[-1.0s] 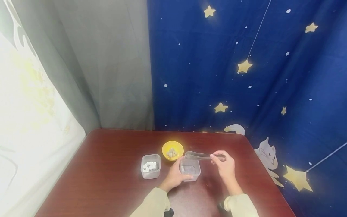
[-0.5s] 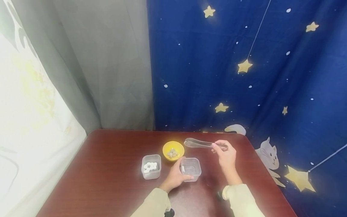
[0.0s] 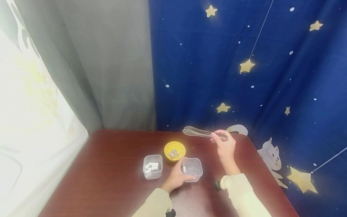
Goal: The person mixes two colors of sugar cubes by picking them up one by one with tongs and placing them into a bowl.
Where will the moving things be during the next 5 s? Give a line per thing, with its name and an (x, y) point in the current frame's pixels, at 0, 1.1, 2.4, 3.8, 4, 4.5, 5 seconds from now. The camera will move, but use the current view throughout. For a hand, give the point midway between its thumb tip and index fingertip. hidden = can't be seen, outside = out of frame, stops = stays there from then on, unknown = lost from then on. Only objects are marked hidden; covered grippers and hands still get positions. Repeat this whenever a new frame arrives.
metal tongs: (203, 134) (200, 146) (192, 153) (182, 156) (181, 156) (177, 157) (169, 159)
left hand: (188, 168) (187, 167) (172, 180) (148, 178) (145, 177) (142, 171) (145, 164)
right hand: (211, 134) (206, 146) (197, 152) (187, 154) (186, 154) (182, 156) (173, 157)

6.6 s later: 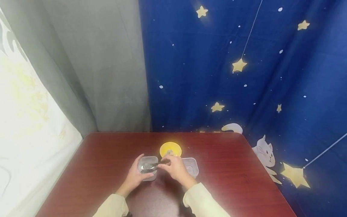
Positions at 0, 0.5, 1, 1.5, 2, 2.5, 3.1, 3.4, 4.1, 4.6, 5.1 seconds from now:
metal tongs: (155, 166) (155, 165) (157, 164) (164, 156) (171, 146) (179, 141) (172, 146) (166, 152) (157, 163) (154, 165) (154, 165)
white sugar cube: hidden hidden (143, 168) (148, 154) (154, 142) (163, 134) (165, 157) stops
right hand: (156, 164) (155, 164) (158, 162) (165, 155) (175, 148) (183, 144) (176, 148) (169, 153) (157, 162) (154, 164) (154, 164)

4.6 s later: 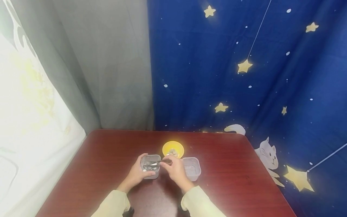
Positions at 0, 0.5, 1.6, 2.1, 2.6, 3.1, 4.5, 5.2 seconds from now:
metal tongs: (157, 164) (156, 164) (165, 155) (171, 147) (184, 138) (190, 137) (158, 163) (158, 163)
white sugar cube: hidden (145, 168) (148, 154) (154, 142) (167, 130) (171, 151) hidden hidden
right hand: (157, 163) (157, 163) (167, 156) (175, 149) (189, 141) (195, 140) (160, 160) (158, 160)

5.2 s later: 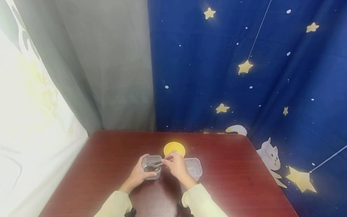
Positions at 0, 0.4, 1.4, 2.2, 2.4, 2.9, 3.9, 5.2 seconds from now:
metal tongs: (159, 163) (159, 164) (166, 154) (176, 142) (180, 139) (185, 138) (164, 157) (159, 164)
white sugar cube: hidden hidden (151, 153) (160, 136) (164, 132) (168, 155) hidden hidden
right hand: (159, 161) (159, 161) (167, 153) (180, 143) (184, 141) (188, 141) (167, 153) (159, 162)

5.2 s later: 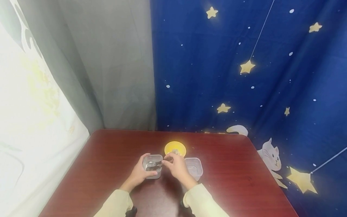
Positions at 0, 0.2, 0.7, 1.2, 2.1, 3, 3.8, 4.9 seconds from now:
metal tongs: (159, 163) (159, 163) (163, 158) (169, 151) (186, 137) (179, 145) (161, 162) (161, 163)
white sugar cube: hidden hidden (148, 159) (152, 149) (169, 129) hidden hidden hidden
right hand: (159, 161) (160, 160) (165, 156) (172, 150) (191, 139) (183, 145) (162, 158) (161, 160)

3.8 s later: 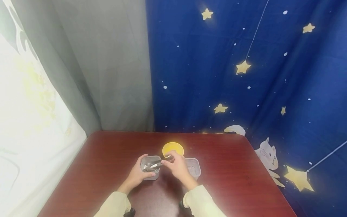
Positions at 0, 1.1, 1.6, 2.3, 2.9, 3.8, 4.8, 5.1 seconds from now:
metal tongs: (159, 163) (159, 164) (161, 161) (166, 154) (175, 142) (187, 131) (169, 151) (164, 158)
white sugar cube: hidden hidden (147, 166) (150, 153) (157, 139) (169, 132) hidden hidden
right hand: (160, 159) (159, 161) (162, 158) (167, 153) (179, 143) (192, 132) (172, 150) (166, 156)

